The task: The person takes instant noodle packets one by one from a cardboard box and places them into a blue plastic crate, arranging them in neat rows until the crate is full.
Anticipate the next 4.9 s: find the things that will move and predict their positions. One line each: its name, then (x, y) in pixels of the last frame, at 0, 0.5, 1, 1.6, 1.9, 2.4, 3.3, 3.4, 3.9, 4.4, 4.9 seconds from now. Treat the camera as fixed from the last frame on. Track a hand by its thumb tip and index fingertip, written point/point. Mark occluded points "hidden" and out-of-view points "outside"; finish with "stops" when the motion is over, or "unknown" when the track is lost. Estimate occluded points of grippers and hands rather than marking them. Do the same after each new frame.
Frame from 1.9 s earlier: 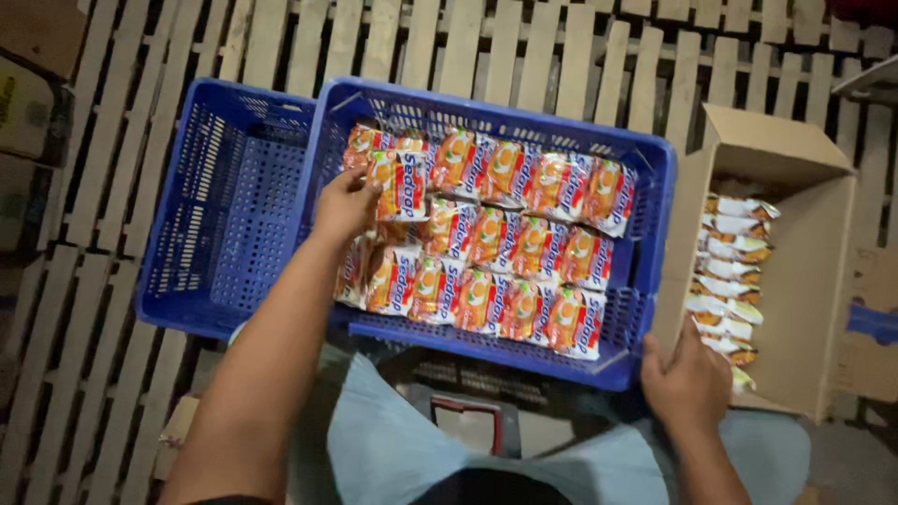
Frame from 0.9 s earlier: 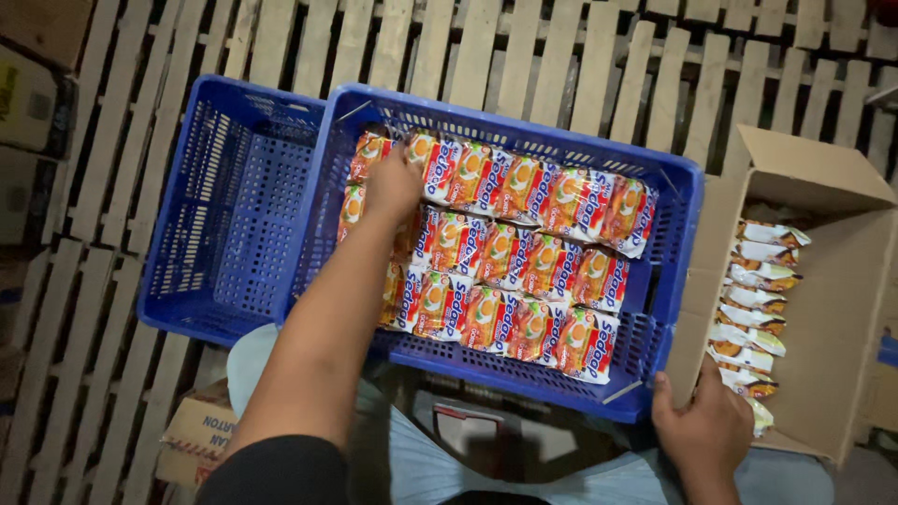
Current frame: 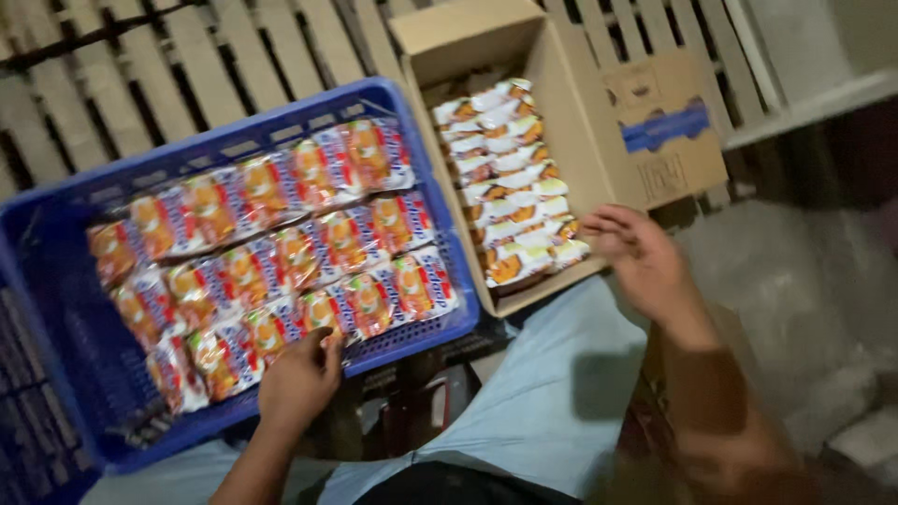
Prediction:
Sedaap instant noodle packet: (561, 257) (505, 252) (527, 226) (479, 275) (446, 290) (250, 301) (97, 241) (97, 243) (91, 252) stops
left hand: (338, 341)/(329, 333) (332, 343)/(333, 337) (333, 345)/(328, 339) (397, 342)/(397, 316) (437, 346)/(394, 273) (234, 338)/(209, 322) (132, 264)/(69, 232) (101, 265)/(78, 236) (127, 288)/(88, 256) (341, 348)/(346, 339) (341, 331)/(337, 327)
right hand: (601, 238)/(598, 212) (518, 243)/(502, 217) (557, 238)/(535, 164) (493, 318)/(526, 286) (445, 349)/(487, 313) (441, 288)/(470, 231) (448, 287)/(468, 230) (447, 285)/(470, 229) (446, 285)/(470, 224) (439, 290)/(469, 223) (514, 182)/(524, 164)

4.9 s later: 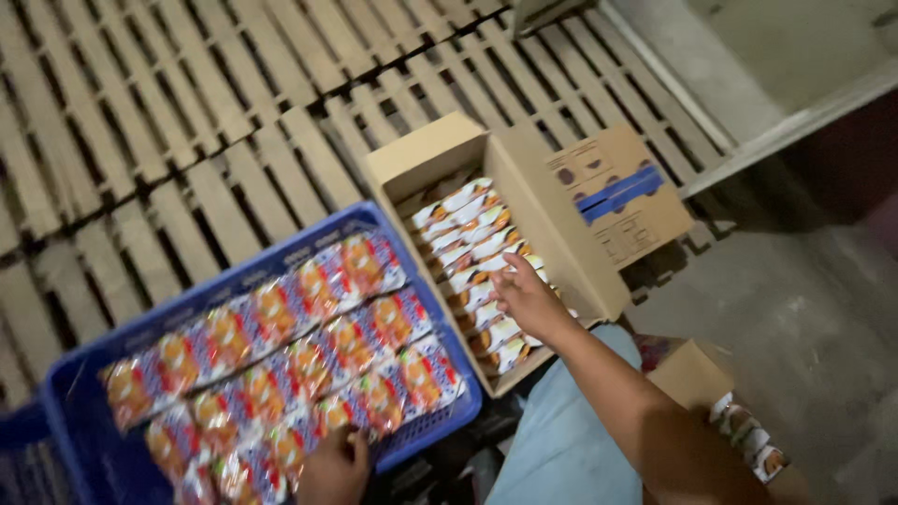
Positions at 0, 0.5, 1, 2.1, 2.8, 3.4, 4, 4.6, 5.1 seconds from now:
Sedaap instant noodle packet: (469, 192) (469, 192) (452, 193) (442, 371) (355, 375) (398, 313) stops
left hand: (360, 433)/(355, 429) (365, 423)/(363, 429) (361, 433)/(358, 429) (392, 433)/(387, 401) (350, 385)/(329, 363) (397, 315)/(374, 311) (382, 415)/(377, 407) (348, 454)/(347, 448) unknown
right hand: (495, 275)/(503, 256) (479, 209)/(452, 189) (472, 189)/(458, 183) (485, 395)/(493, 359) (462, 349)/(463, 316) (459, 349)/(457, 314) (458, 354)/(460, 320) (486, 290)/(486, 270) (490, 202)/(480, 194)

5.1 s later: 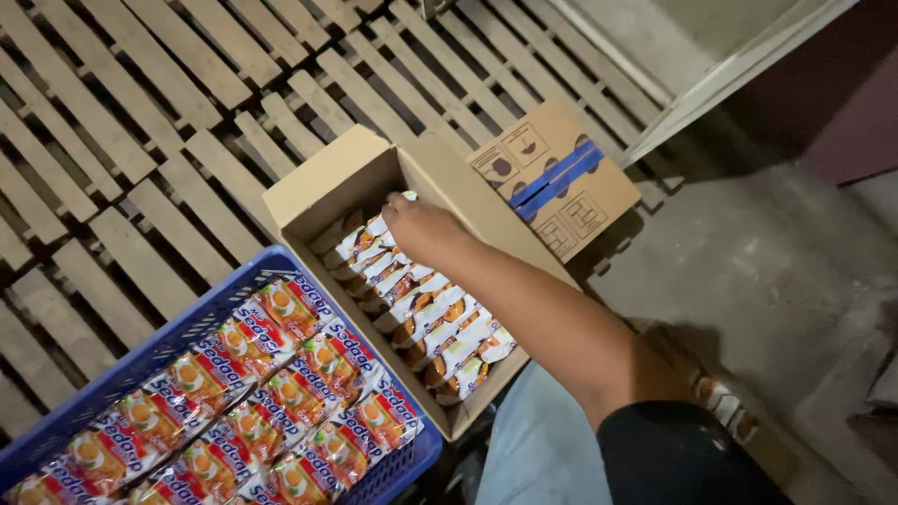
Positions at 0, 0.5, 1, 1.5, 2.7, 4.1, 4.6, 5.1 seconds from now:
Sedaap instant noodle packet: (398, 205) (375, 224) (359, 333) (319, 471) (268, 418) (272, 405) stops
right hand: (401, 224)/(391, 216) (392, 246)/(381, 224) (402, 331)/(427, 352) outside/(343, 470) (400, 400)/(386, 353) (385, 404)/(382, 371) (390, 343)/(401, 340) (385, 235)/(376, 229)

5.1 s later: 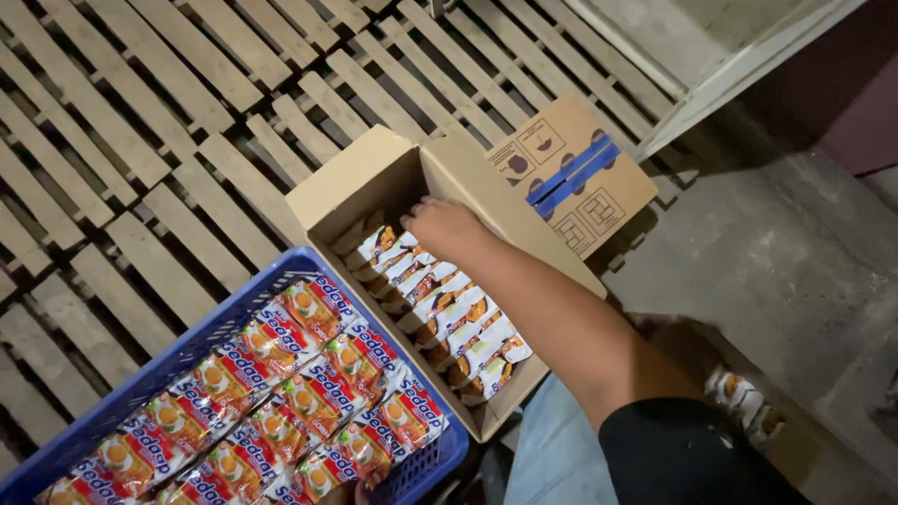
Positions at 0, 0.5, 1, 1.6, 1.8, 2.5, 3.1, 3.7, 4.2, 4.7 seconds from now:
Sedaap instant noodle packet: (413, 236) (412, 233) (452, 296) (390, 439) (354, 478) (246, 483) (278, 426) (272, 437) stops
left hand: (362, 464)/(360, 466) (363, 475)/(364, 482) (363, 493)/(359, 493) (385, 494)/(350, 447) (350, 503)/(321, 462) (250, 487)/(226, 474) (276, 431)/(252, 419) outside/(266, 486) (377, 491)/(370, 482) (381, 478)/(379, 473)
right hand: (420, 230)/(411, 224) (444, 231)/(425, 229) (512, 299)/(519, 268) (440, 468)/(439, 423) (441, 482)/(419, 443) (429, 405)/(431, 354) (437, 402)/(434, 354) (430, 407)/(428, 357) (415, 435)/(427, 372) (452, 286)/(455, 295)

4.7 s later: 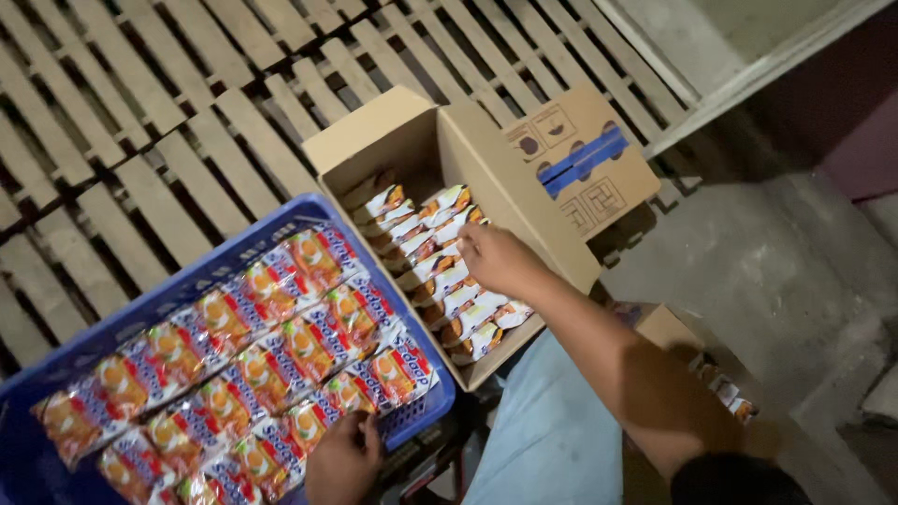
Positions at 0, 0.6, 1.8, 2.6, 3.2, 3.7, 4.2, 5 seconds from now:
Sedaap instant noodle packet: (445, 205) (432, 213) (364, 406) (225, 425) (242, 394) (227, 403) stops
left hand: (371, 421)/(369, 418) (370, 417)/(368, 414) (317, 456)/(319, 417) (205, 460)/(178, 444) (218, 423)/(205, 404) (208, 441)/(195, 429) (362, 441)/(364, 428) (374, 424)/(368, 427)
right hand: (460, 240)/(461, 251) (457, 213)/(429, 203) (394, 451)/(391, 391) (411, 355)/(427, 298) (418, 352)/(435, 309) (419, 352)/(435, 308) (426, 352)/(424, 312) (496, 226)/(491, 207)

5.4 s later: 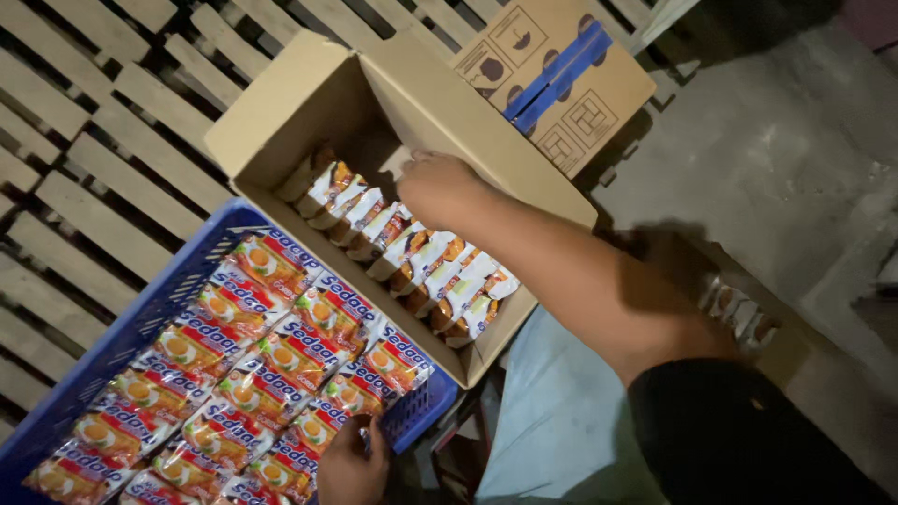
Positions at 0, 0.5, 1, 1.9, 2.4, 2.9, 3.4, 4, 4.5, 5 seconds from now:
Sedaap instant noodle packet: (418, 213) (413, 214) (470, 335) (336, 448) outside (189, 465) (180, 488) stops
left hand: (377, 422)/(374, 425) (375, 423)/(374, 425) (374, 436)/(368, 433) (325, 489)/(279, 456) outside outside/(132, 475) outside/(144, 504) outside (364, 465)/(359, 453) (360, 457)/(357, 428)
right hand: (435, 203)/(425, 206) (445, 223)/(413, 202) (525, 352)/(521, 307) (428, 426)/(416, 385) (400, 376)/(412, 311) (408, 361)/(417, 322) (408, 363)/(422, 327) (438, 316)/(421, 265) (464, 172)/(459, 145) (449, 217)/(421, 203)

